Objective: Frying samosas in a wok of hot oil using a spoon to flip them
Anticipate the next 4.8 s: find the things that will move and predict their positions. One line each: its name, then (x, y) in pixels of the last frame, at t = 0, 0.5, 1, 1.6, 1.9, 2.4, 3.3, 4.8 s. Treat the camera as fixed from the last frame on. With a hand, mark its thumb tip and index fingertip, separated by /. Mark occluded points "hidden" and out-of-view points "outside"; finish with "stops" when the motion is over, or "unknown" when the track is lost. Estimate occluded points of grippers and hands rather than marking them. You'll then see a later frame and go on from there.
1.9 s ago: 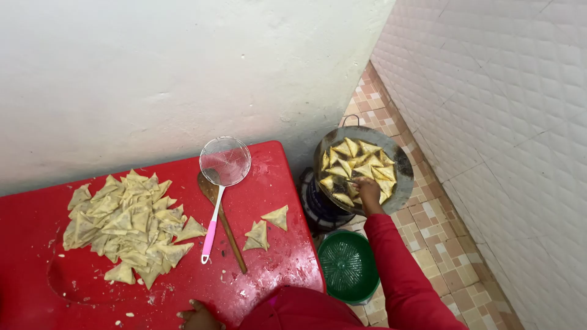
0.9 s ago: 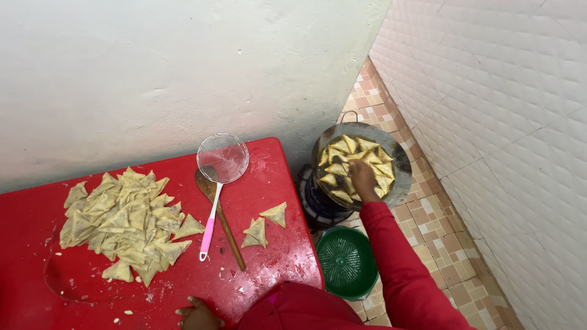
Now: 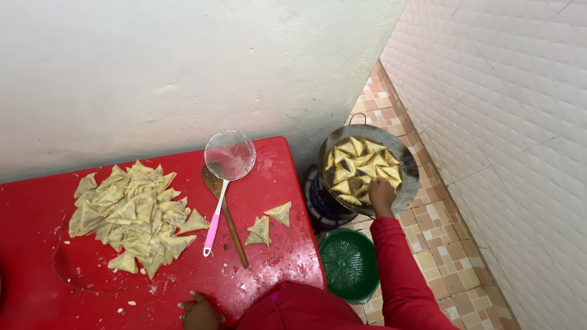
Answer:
small metal spoon: (367, 182) (357, 171) (354, 170) (353, 171) (346, 168) (360, 177) (371, 186) (362, 194)
right hand: (375, 178)/(369, 187) (367, 169)/(364, 179) (362, 168)/(360, 178) (363, 166)/(357, 174) (352, 167)/(350, 181) (367, 174)/(364, 177) (378, 183)/(372, 183) (368, 191)/(364, 191)

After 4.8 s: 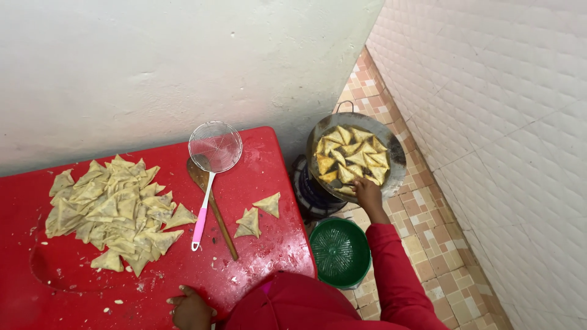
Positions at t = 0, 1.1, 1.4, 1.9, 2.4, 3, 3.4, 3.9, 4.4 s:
small metal spoon: (351, 184) (370, 177) (369, 180) (368, 180) (348, 171) (381, 184) (377, 187) (361, 184) (354, 182)
right hand: (357, 181)/(353, 181) (381, 173)/(375, 179) (384, 179)/(379, 186) (383, 179)/(379, 175) (356, 170)/(353, 179) (392, 183)/(389, 193) (390, 184)/(385, 184) (372, 185)/(368, 182) (366, 182)/(363, 180)

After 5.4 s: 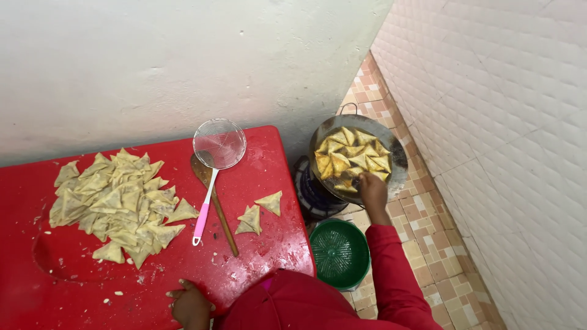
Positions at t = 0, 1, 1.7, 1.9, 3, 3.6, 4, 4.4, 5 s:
small metal spoon: (356, 182) (363, 189) (364, 184) (363, 183) (359, 184) (356, 178) (349, 180) (371, 187) (362, 193)
right hand: (363, 174)/(360, 173) (372, 184)/(370, 184) (373, 184)/(369, 180) (369, 180)/(366, 179) (369, 180)/(363, 180) (362, 177)/(356, 175) (354, 175)/(350, 176) (381, 184)/(380, 194) (369, 187)/(368, 185)

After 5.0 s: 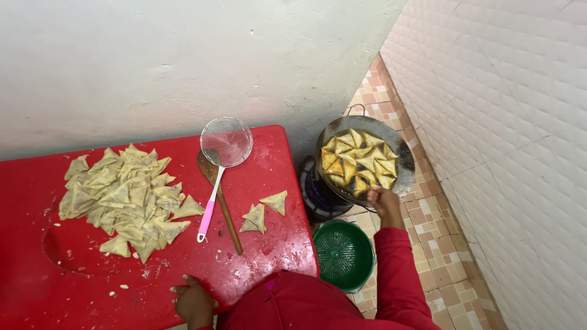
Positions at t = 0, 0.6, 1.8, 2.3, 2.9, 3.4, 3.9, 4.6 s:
small metal spoon: (367, 194) (363, 167) (357, 153) (356, 152) (353, 157) (366, 158) (371, 163) (364, 162)
right hand: (375, 189)/(373, 187) (376, 174)/(371, 169) (367, 156)/(360, 150) (363, 155)/(360, 149) (353, 162)/(352, 156) (380, 163)/(374, 162) (388, 163)/(381, 161) (373, 164)/(370, 158)

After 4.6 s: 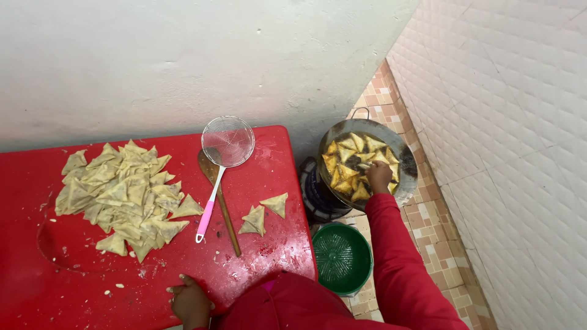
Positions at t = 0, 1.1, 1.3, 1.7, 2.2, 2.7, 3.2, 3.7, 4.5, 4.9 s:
small metal spoon: (365, 165) (365, 163) (360, 152) (374, 157) (379, 144) (381, 159) (384, 148) (376, 157) (392, 182) (387, 167)
right hand: (374, 167)/(371, 161) (372, 164)/(372, 157) (378, 153)/(374, 147) (385, 163)/(382, 158) (388, 151)/(386, 144) (391, 167)/(384, 164) (395, 156)/(393, 152) (390, 162)/(383, 157) (403, 186)/(400, 179) (403, 173)/(401, 167)

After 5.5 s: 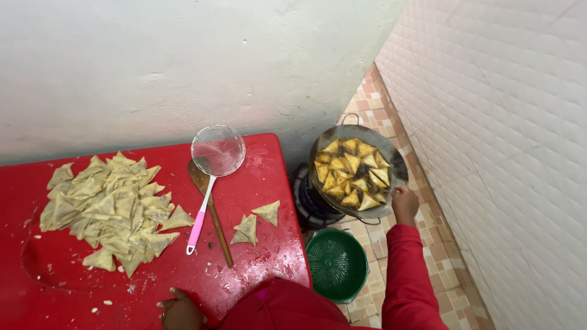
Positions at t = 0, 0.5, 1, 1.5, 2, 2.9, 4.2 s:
small metal spoon: (387, 190) (385, 176) (396, 192) (383, 181) (390, 197) (377, 185) (388, 199)
right hand: (398, 193)/(394, 188) (403, 190)/(401, 181) (409, 197)/(407, 190) (402, 191)/(398, 185) (404, 203)/(398, 194) (394, 189)/(389, 183) (415, 203)/(406, 198)

